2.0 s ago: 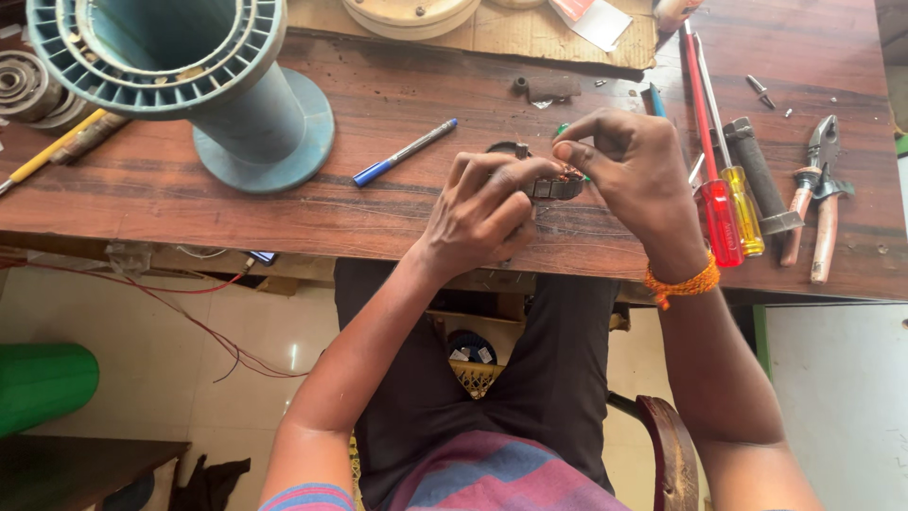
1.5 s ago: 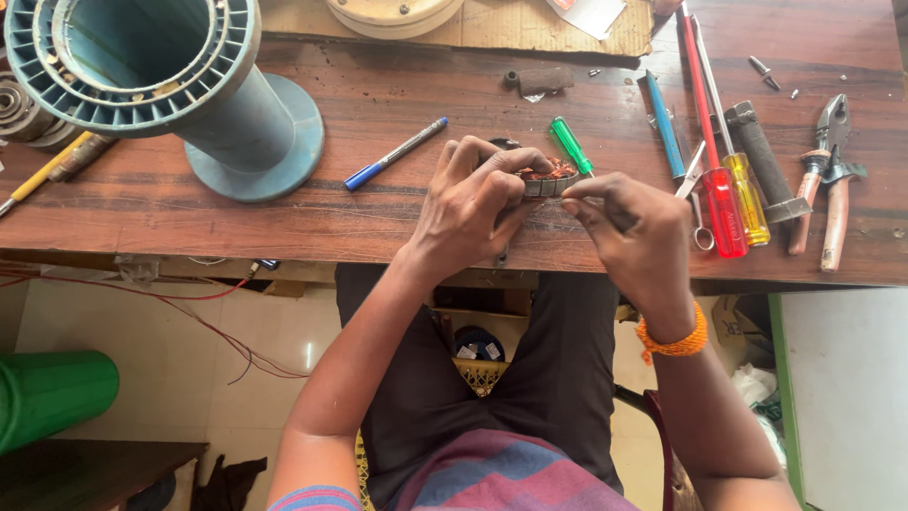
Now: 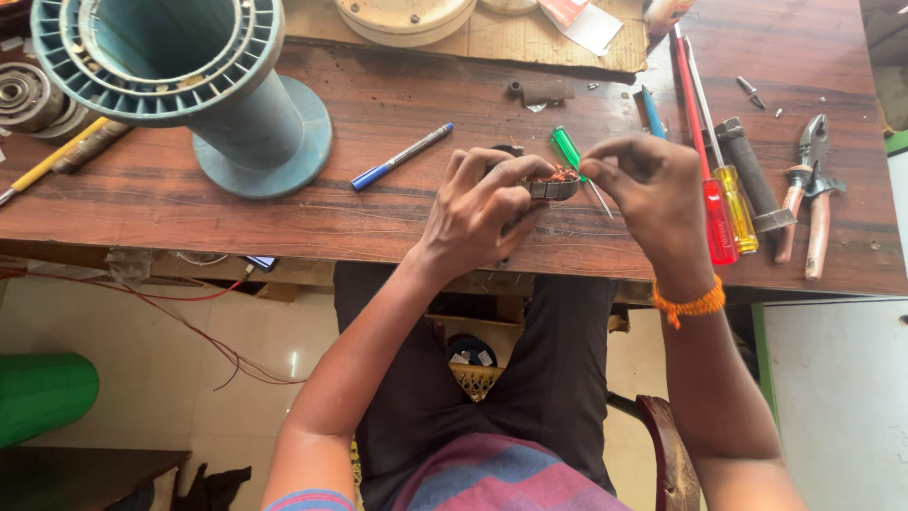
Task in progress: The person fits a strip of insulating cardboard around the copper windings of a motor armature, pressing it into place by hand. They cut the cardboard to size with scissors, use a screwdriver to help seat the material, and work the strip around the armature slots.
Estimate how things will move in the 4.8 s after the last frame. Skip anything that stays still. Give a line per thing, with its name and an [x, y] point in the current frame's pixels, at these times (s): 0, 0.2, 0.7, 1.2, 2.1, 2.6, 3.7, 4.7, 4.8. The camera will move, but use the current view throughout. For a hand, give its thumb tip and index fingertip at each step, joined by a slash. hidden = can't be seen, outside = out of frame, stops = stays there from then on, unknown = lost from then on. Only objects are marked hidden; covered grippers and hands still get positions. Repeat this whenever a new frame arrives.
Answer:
motor armature with copper windings: [539, 182] [536, 184] [526, 178] [516, 179] [528, 182] [524, 181] [527, 182] [512, 180] [508, 180]
left hand: [547, 211]/[522, 197] [540, 211]/[520, 193] [529, 222]/[533, 221] [520, 201]/[510, 199] [532, 218]/[536, 208] [519, 203]/[508, 207] [532, 205]/[511, 209] [507, 199]/[497, 211] [494, 199]/[488, 211]
right hand: [581, 165]/[587, 159] [574, 211]/[579, 201] [546, 249]/[542, 242] [538, 158]/[539, 149] [534, 242]/[535, 235] [564, 211]/[576, 206] [562, 207]/[571, 204] [549, 317]/[542, 286] [536, 336]/[525, 306]

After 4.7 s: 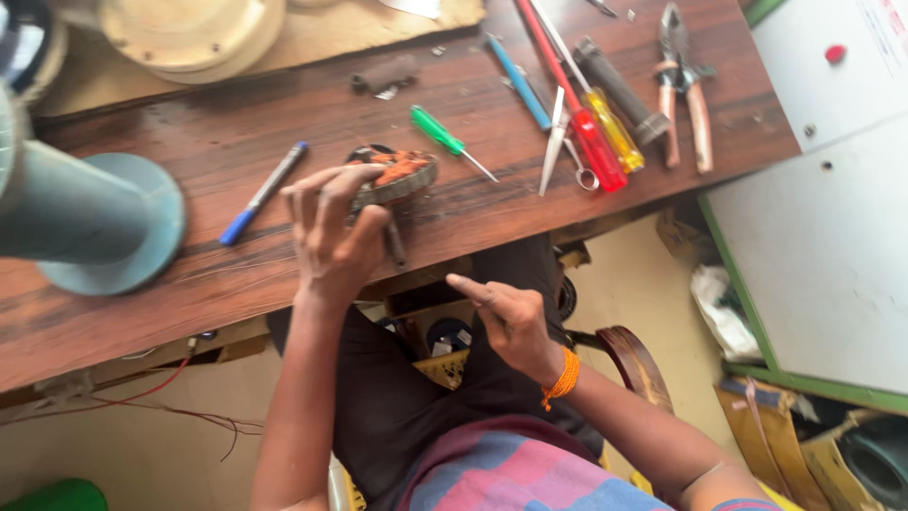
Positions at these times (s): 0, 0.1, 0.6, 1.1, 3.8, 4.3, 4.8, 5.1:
brown cardboard strip: hidden hidden hidden hidden hidden outside outside [317, 373]
left hand: [384, 200]/[375, 218] [371, 205]/[366, 220] [295, 251]/[287, 269] [503, 357]/[515, 355] outside outside outside [328, 397]/[336, 388]
right hand: [475, 297]/[452, 273] [474, 316]/[452, 293] [443, 419]/[431, 408] [440, 442]/[441, 433] unknown

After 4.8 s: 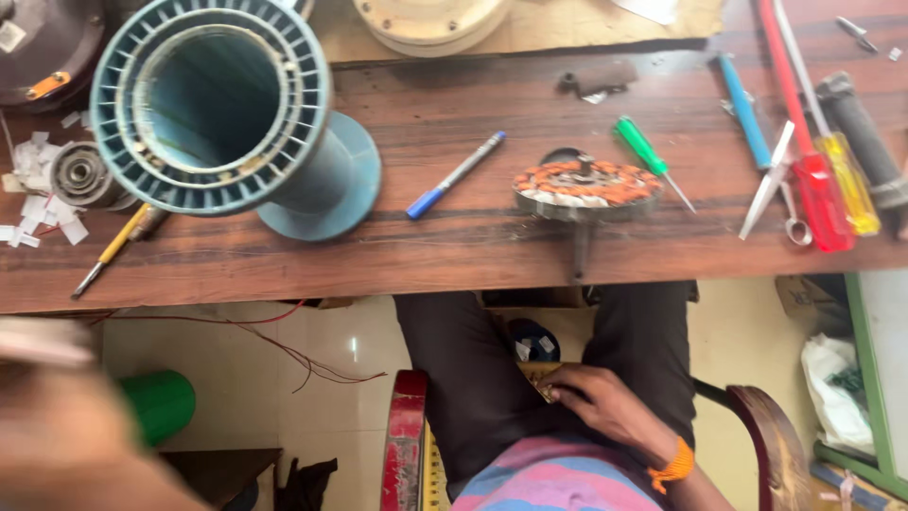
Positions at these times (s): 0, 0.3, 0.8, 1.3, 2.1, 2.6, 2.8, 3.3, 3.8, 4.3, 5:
brown cardboard strip: [36, 341] [447, 355] [510, 384] [574, 371] [632, 326] [679, 308] [643, 300] [656, 284] [654, 273] [707, 338] [701, 281]
steel scissors: [775, 177] [775, 177] [775, 177] [775, 177] [712, 352] [681, 439] [641, 410] [623, 412] [653, 444] [813, 367] [835, 352]
left hand: [81, 379]/[115, 364] [456, 382]/[461, 374] [478, 386]/[484, 378] [525, 389]/[526, 382] [563, 355]/[574, 341] [615, 348]/[617, 340] [621, 347]/[617, 332] [605, 328]/[604, 323] [620, 328]/[618, 322] [682, 375]/[674, 352] [601, 317]/[600, 311]
right hand: [549, 390]/[543, 381] [655, 370]/[650, 357] [807, 314]/[804, 304] [782, 207]/[805, 157] [811, 290]/[820, 275] [692, 438]/[668, 432] [643, 415]/[647, 401] [634, 440]/[642, 390] [650, 457]/[637, 433] [705, 357]/[726, 350] [729, 390]/[736, 370]

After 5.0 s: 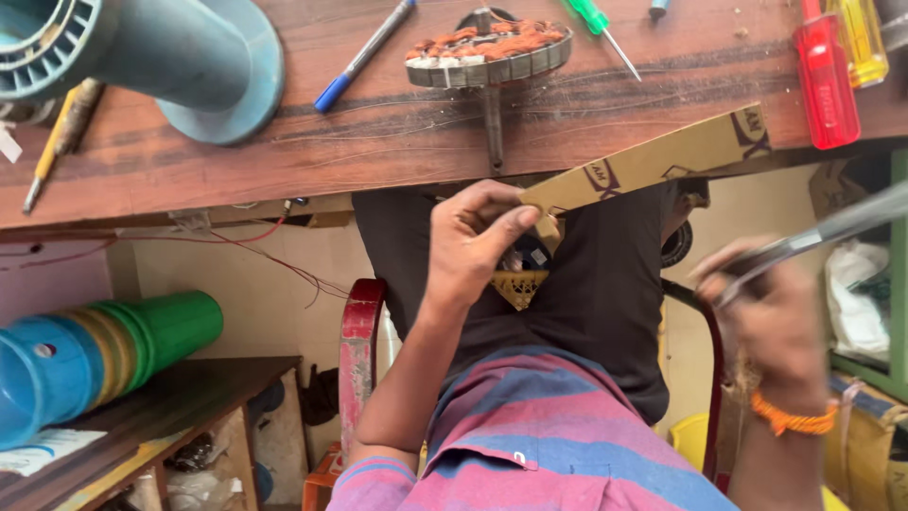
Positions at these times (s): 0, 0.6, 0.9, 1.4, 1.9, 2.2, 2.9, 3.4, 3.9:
brown cardboard strip: [641, 163] [599, 131] [593, 13] [606, 58] [599, 72] [602, 67] [600, 71] [584, 76] [593, 63]
steel scissors: [809, 241] [823, 297] [783, 276] [813, 260] [819, 258] [813, 258] [806, 257] [797, 260] [797, 257]
left hand: [530, 211]/[532, 205] [443, 122]/[438, 100] [450, 35]/[451, 15] [470, 63]/[472, 35] [471, 73]/[472, 44] [478, 103]/[467, 45] [477, 94]/outside [479, 122]/outside [471, 94]/outside
right hand: [691, 289]/[703, 268] [690, 306]/[737, 249] [677, 289]/[714, 243] [701, 272]/[740, 231] [710, 270]/[746, 233] [706, 271]/[736, 233] [706, 268]/[733, 234] [701, 271]/[728, 233] [700, 270]/[725, 234]

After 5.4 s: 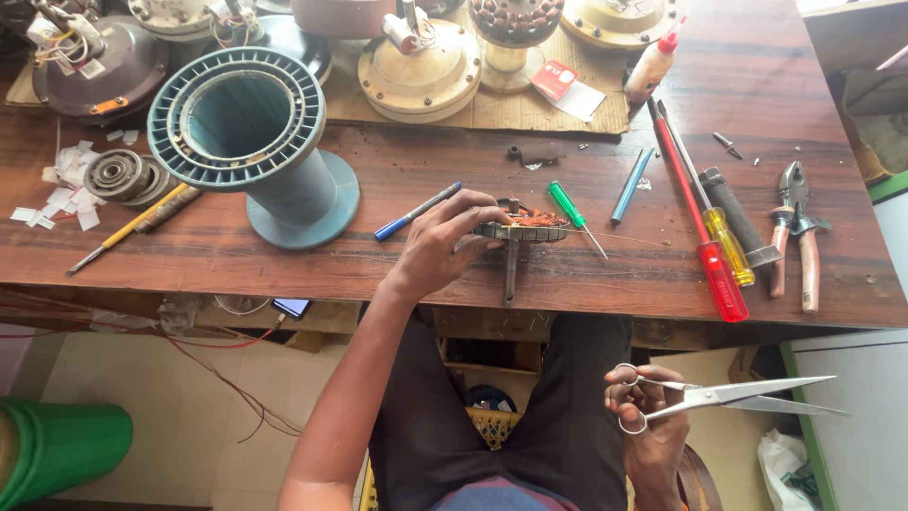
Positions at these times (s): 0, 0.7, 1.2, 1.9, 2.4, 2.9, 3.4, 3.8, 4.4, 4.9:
brown cardboard strip: [582, 231] [573, 242] [559, 244] [550, 245] [554, 245] [556, 243] [560, 239] stops
steel scissors: [704, 396] [676, 398] [623, 386] [576, 399] [545, 413] [542, 409] [536, 410] [534, 404] stops
left hand: [496, 245]/[503, 216] [500, 247]/[499, 216] [497, 268]/[490, 219] [496, 268]/[485, 220] [496, 271]/[488, 220] [498, 270]/[490, 220] [498, 271]/[491, 217] [498, 270]/[492, 218] [496, 263]/[491, 219] [493, 251]/[490, 219]
right hand: [628, 411]/[644, 370] [597, 409]/[612, 373] [556, 407]/[564, 371] [530, 432]/[530, 393] [519, 444]/[514, 400] [517, 442]/[513, 399] [515, 443]/[511, 401] [514, 444]/[508, 402] [514, 435]/[511, 410] [516, 435]/[514, 407]

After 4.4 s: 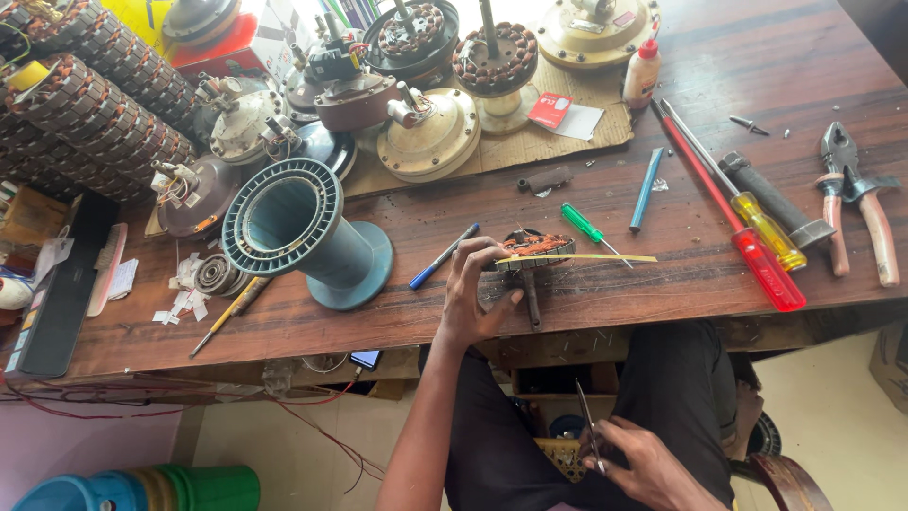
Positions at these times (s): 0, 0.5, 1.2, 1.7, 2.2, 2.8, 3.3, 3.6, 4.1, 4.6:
brown cardboard strip: [576, 257] [580, 258] [592, 256] [591, 255] [595, 260] [581, 243] [693, 330] [674, 299] [702, 333] [693, 316]
steel scissors: [590, 423] [591, 428] [781, 342] [684, 227] [657, 240] [657, 240] [657, 240] [705, 280] [657, 442] [638, 401]
left hand: [520, 292]/[506, 252] [517, 281]/[506, 252] [519, 271]/[510, 248] [518, 270]/[510, 247] [523, 272]/[513, 250] [523, 285]/[523, 262] [590, 343]/[596, 337] [592, 338]/[595, 339] [623, 366]/[626, 373] [612, 353]/[617, 361]
right hand: [582, 462]/[576, 436] [585, 462]/[579, 433] [744, 400]/[743, 368] [720, 270]/[741, 250] [697, 261]/[698, 230] [707, 284]/[715, 256] [717, 298]/[744, 243] [753, 356]/[792, 298] outside/[648, 491] outside/[627, 453]

